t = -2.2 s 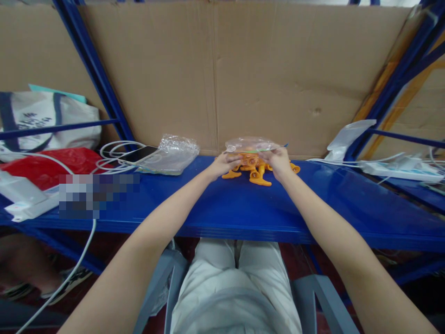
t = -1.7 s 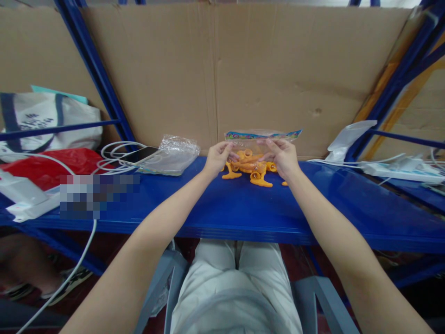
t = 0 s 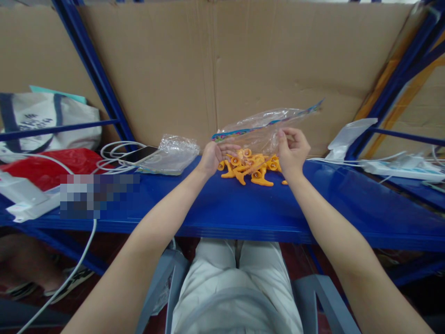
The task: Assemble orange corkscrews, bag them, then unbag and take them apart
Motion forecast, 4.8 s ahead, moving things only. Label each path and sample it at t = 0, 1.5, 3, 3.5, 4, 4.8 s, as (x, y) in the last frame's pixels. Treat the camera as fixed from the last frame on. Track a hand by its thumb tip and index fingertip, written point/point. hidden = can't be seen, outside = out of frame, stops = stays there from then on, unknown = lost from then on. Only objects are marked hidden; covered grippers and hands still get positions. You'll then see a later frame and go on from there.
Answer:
clear plastic bag with colorful strip: (259, 132) (247, 162) (252, 139) (258, 139) (262, 146) (248, 178)
left hand: (220, 130)/(234, 139) (225, 140)/(230, 151) (256, 169)/(255, 172) (252, 177)/(249, 172) (243, 153)/(245, 159) (232, 147)/(230, 153)
right hand: (279, 129)/(276, 131) (258, 145)/(264, 148) (279, 149)/(282, 148) (289, 140)/(288, 144) (282, 135)/(283, 142) (254, 149)/(258, 155)

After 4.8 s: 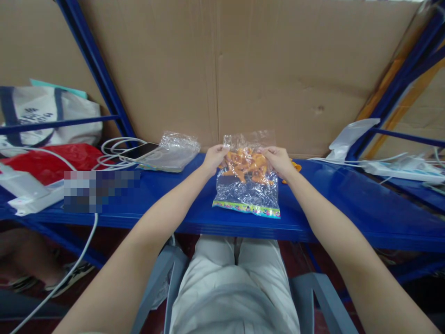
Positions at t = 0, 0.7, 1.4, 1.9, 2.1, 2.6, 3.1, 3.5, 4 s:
clear plastic bag with colorful strip: (248, 176) (271, 159) (273, 153) (271, 157) (257, 167) (255, 176) (255, 165) (247, 154) (243, 146)
left hand: (233, 145)/(231, 151) (248, 167)/(236, 171) (240, 162)/(240, 154) (242, 163)/(241, 142) (239, 155)/(236, 135) (226, 145)/(228, 138) (239, 153)/(240, 151) (226, 143)/(230, 141) (220, 142)/(222, 131)
right hand: (255, 148)/(259, 153) (285, 132)/(286, 143) (292, 137)/(290, 144) (285, 138)/(285, 145) (268, 142)/(270, 150) (259, 143)/(258, 152) (270, 138)/(268, 146) (265, 139)/(264, 149) (257, 145)/(261, 155)

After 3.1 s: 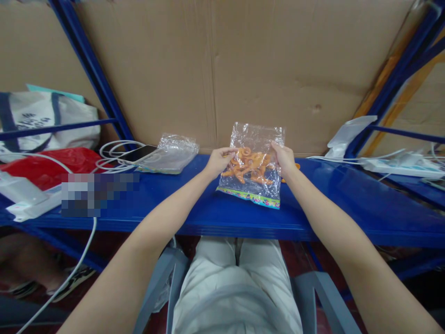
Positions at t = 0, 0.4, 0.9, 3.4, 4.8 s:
clear plastic bag with colorful strip: (253, 165) (245, 154) (240, 146) (171, 147) (169, 151)
left hand: (237, 153)/(238, 151) (224, 144)/(228, 142) (218, 143)/(220, 132) (186, 149)/(185, 149) (234, 157)/(234, 157)
right hand: (268, 137)/(266, 146) (263, 138)/(262, 149) (255, 145)/(259, 155) (251, 161)/(251, 159) (251, 150)/(255, 153)

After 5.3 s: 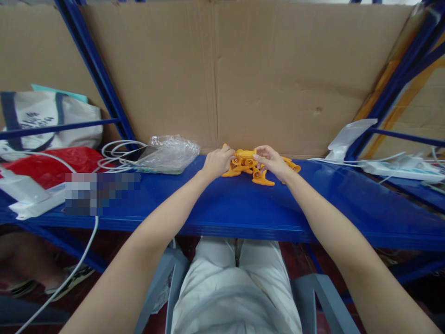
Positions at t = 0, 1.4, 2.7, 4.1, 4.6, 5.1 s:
orange T-handle corkscrew: (227, 150) (229, 157) (228, 157) (218, 153) (208, 161) (211, 162)
orange corkscrew sleeve: (245, 154) (254, 153) (309, 159) hidden hidden (296, 157)
left hand: (232, 156)/(234, 156) (237, 163)/(238, 162) (230, 163)/(229, 166) (217, 155)/(222, 153) (203, 164)/(211, 164) (210, 163)/(213, 162)
right hand: (250, 156)/(255, 152) (261, 160)/(255, 161) (304, 163)/(305, 157) unknown

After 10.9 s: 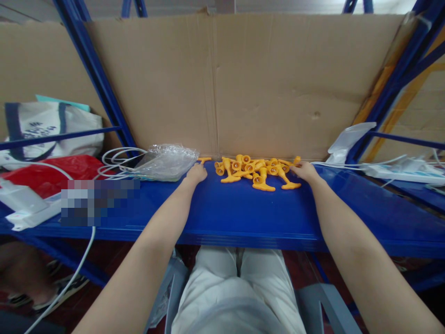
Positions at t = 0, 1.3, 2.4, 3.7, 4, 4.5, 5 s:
orange corkscrew with sleeve: (227, 165) (236, 157) (238, 158) (239, 161) (239, 168) (241, 169) (243, 163)
left hand: (204, 168)/(202, 166) (230, 169)/(230, 157) (229, 161)/(231, 152) (233, 165)/(238, 156) (232, 169)/(238, 163) (233, 169)/(238, 163) (236, 167)/(242, 158)
right hand: (289, 166)/(291, 168) (252, 158)/(247, 152) (249, 154)/(249, 162) (243, 165)/(248, 171) (244, 171)/(247, 168) (244, 175)/(250, 176) (243, 176)/(256, 182)

